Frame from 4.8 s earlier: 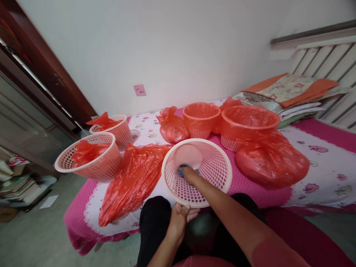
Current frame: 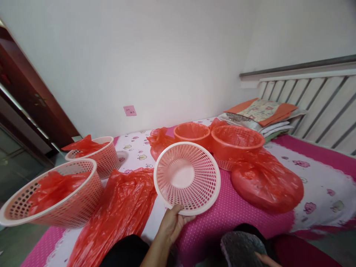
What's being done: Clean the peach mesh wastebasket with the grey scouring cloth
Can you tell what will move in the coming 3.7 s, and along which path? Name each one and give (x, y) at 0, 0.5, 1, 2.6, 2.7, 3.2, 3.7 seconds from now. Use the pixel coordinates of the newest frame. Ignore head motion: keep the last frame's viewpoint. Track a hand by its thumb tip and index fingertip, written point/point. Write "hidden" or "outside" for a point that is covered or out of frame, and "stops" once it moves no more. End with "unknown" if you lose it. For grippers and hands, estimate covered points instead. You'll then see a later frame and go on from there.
grey scouring cloth: hidden (235, 226) (184, 173) (175, 204) (176, 204) (178, 210) (168, 194)
left hand: (186, 203)/(188, 200) (185, 210)/(185, 204) (182, 213)/(184, 206) (184, 226)/(185, 211) (185, 226)/(185, 210) (187, 225)/(186, 210) (177, 213)/(178, 209)

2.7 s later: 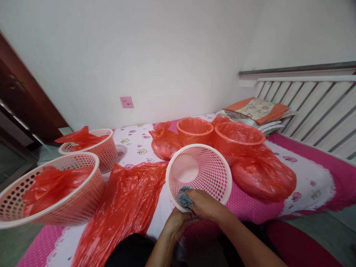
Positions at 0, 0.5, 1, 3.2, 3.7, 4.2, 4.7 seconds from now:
peach mesh wastebasket: (199, 177) (198, 177) (192, 176) (184, 180) (184, 179) (182, 178) (177, 178)
grey scouring cloth: (186, 197) (189, 203) (181, 188) (179, 198) (185, 194) (191, 190) (199, 184)
left hand: (197, 218)/(194, 203) (200, 217)/(196, 203) (188, 206)/(187, 202) (183, 220)/(181, 205) (184, 222)/(181, 206) (185, 214)/(183, 207) (182, 211)/(182, 205)
right hand: (194, 207)/(186, 205) (192, 208)/(186, 206) (186, 182)/(183, 180) (189, 204)/(182, 207) unknown

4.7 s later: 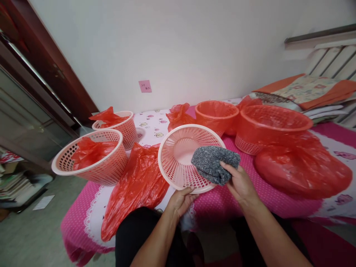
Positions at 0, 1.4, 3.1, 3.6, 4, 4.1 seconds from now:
peach mesh wastebasket: (191, 158) (203, 163) (203, 162) (202, 162) (205, 163) (205, 163)
grey scouring cloth: (215, 164) (206, 161) (193, 170) (199, 178) (205, 186) (205, 186)
left hand: (194, 187)/(195, 183) (200, 194)/(200, 185) (199, 193)/(199, 183) (198, 195)/(201, 184) (198, 187)/(203, 184) (197, 184)/(203, 183)
right hand: (219, 160)/(219, 157) (211, 165)/(205, 157) (192, 172)/(193, 175) unknown

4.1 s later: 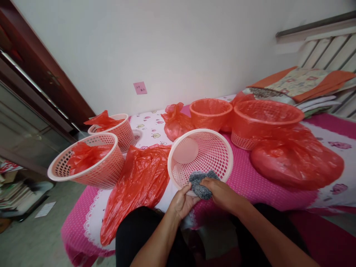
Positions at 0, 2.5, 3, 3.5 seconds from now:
grey scouring cloth: (201, 184) (223, 194) (228, 198) (225, 185)
left hand: (193, 183)/(199, 181) (201, 193)/(203, 188) (201, 193)/(202, 185) (200, 194)/(201, 189)
right hand: (209, 193)/(198, 190) (227, 187)/(228, 188) (234, 191)/(230, 187) (229, 176)/(226, 176)

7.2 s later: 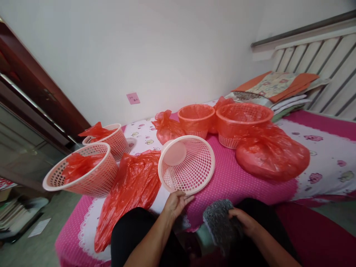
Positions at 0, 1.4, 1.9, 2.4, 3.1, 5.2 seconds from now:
grey scouring cloth: (222, 224) hidden (218, 222) (220, 220) (200, 182) (178, 172)
left hand: (186, 194)/(185, 187) (189, 195)/(186, 188) (194, 192)/(190, 189) (193, 193)/(189, 188) (192, 193)/(188, 187) (190, 195)/(187, 186)

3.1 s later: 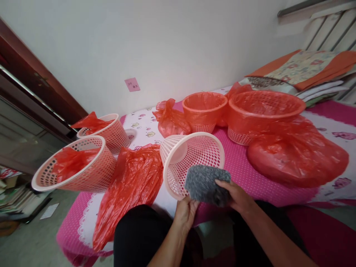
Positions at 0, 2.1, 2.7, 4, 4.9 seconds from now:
grey scouring cloth: (207, 185) (181, 170) (187, 177) (196, 189) (224, 205)
right hand: (214, 180)/(210, 178) (187, 178)/(177, 174) (196, 187)/(182, 177) (208, 201)/(193, 197) (225, 197)/(222, 195)

